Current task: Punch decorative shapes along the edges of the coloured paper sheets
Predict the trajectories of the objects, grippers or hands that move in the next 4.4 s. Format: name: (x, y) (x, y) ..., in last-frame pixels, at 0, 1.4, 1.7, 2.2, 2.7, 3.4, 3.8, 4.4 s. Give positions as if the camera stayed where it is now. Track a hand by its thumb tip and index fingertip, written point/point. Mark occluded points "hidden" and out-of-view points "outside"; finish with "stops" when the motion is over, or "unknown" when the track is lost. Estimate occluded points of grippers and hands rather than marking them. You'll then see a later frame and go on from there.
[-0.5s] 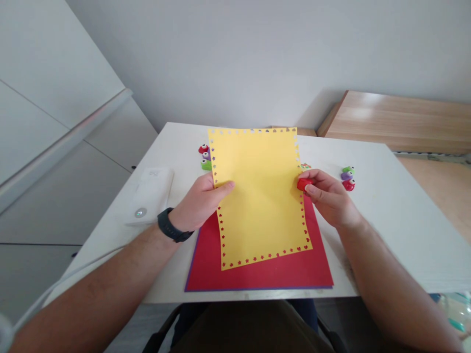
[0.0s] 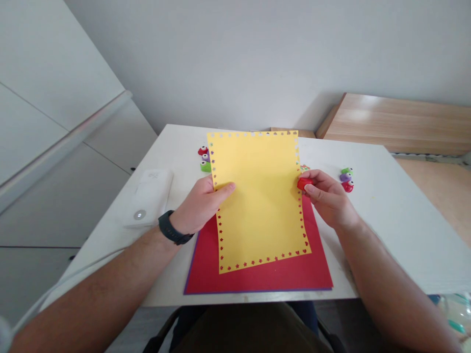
yellow paper sheet with punched edges: (258, 198) (255, 197) (255, 196) (255, 196) (255, 197) (255, 198) (258, 199) (270, 189)
small red craft punch: (304, 183) (310, 176) (312, 180) (320, 183) (316, 186) hidden hidden hidden
right hand: (305, 186)/(304, 178) (308, 175)/(309, 173) (305, 181)/(307, 176) (314, 184)/(318, 183) (317, 182)/(316, 185) (301, 178)/(298, 182) (292, 189)/(295, 192) (302, 179)/(303, 184)

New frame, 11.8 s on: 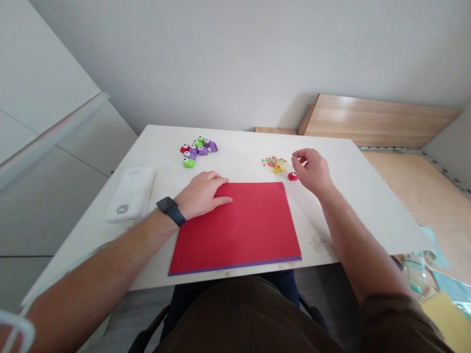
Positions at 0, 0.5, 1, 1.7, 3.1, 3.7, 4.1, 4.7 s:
small red craft punch: (293, 176) (293, 176) (295, 176) (294, 176) (303, 171) (300, 175) (284, 187) (297, 174)
red paper sheet: (237, 224) (235, 228) (236, 228) (234, 236) (244, 209) (240, 211) (237, 231) (255, 201)
left hand: (233, 198)/(229, 183) (230, 201)/(226, 188) (228, 202)/(225, 190) (225, 196)/(225, 194) (211, 173)/(200, 163) (209, 169)/(207, 172) (219, 176)/(217, 181) (207, 163)/(214, 171)
right hand: (296, 160)/(294, 159) (292, 169)/(294, 170) (290, 178)/(292, 175) (290, 179)/(291, 177) (290, 172)/(295, 176) (288, 175)/(292, 182) (272, 192)/(273, 191) (282, 174)/(286, 177)

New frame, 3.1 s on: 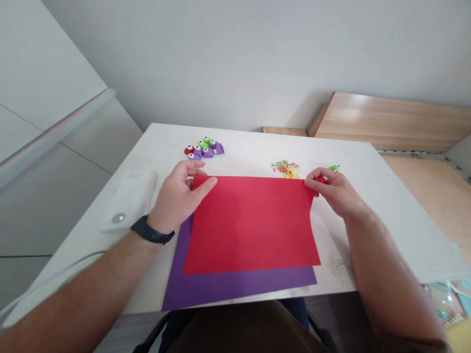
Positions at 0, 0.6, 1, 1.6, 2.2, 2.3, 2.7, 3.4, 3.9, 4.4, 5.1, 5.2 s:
small red craft punch: (322, 180) (317, 185) (298, 198) (314, 184) (305, 197) (302, 199) (302, 197) (294, 184) (293, 183) stops
red paper sheet: (252, 222) (248, 224) (245, 249) (266, 214) (254, 217) (256, 228) (253, 219) (245, 242) (245, 248) stops
left hand: (216, 179)/(205, 167) (214, 175)/(211, 178) (225, 184)/(222, 188) (213, 169)/(220, 177) (216, 177)/(208, 170) (218, 180)/(211, 173) (214, 170)/(216, 167) (227, 186)/(232, 179) (231, 192)/(234, 183) stops
right hand: (305, 181)/(310, 185) (303, 184)/(306, 191) (284, 203)/(284, 200) (296, 183)/(300, 186) (289, 194)/(289, 201) (287, 196)/(286, 203) (286, 189)/(291, 197) (294, 182)/(287, 177) (295, 177)/(290, 177) (293, 181)/(289, 174) (295, 179)/(292, 173) (296, 179)/(292, 173)

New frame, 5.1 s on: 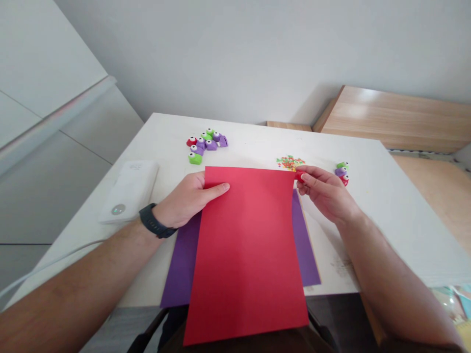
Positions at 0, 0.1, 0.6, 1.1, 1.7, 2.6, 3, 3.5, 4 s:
right hand: (303, 175)/(299, 169) (303, 175)/(299, 169) (300, 178)/(297, 171) (296, 181)/(293, 173) (294, 183)/(291, 174) stops

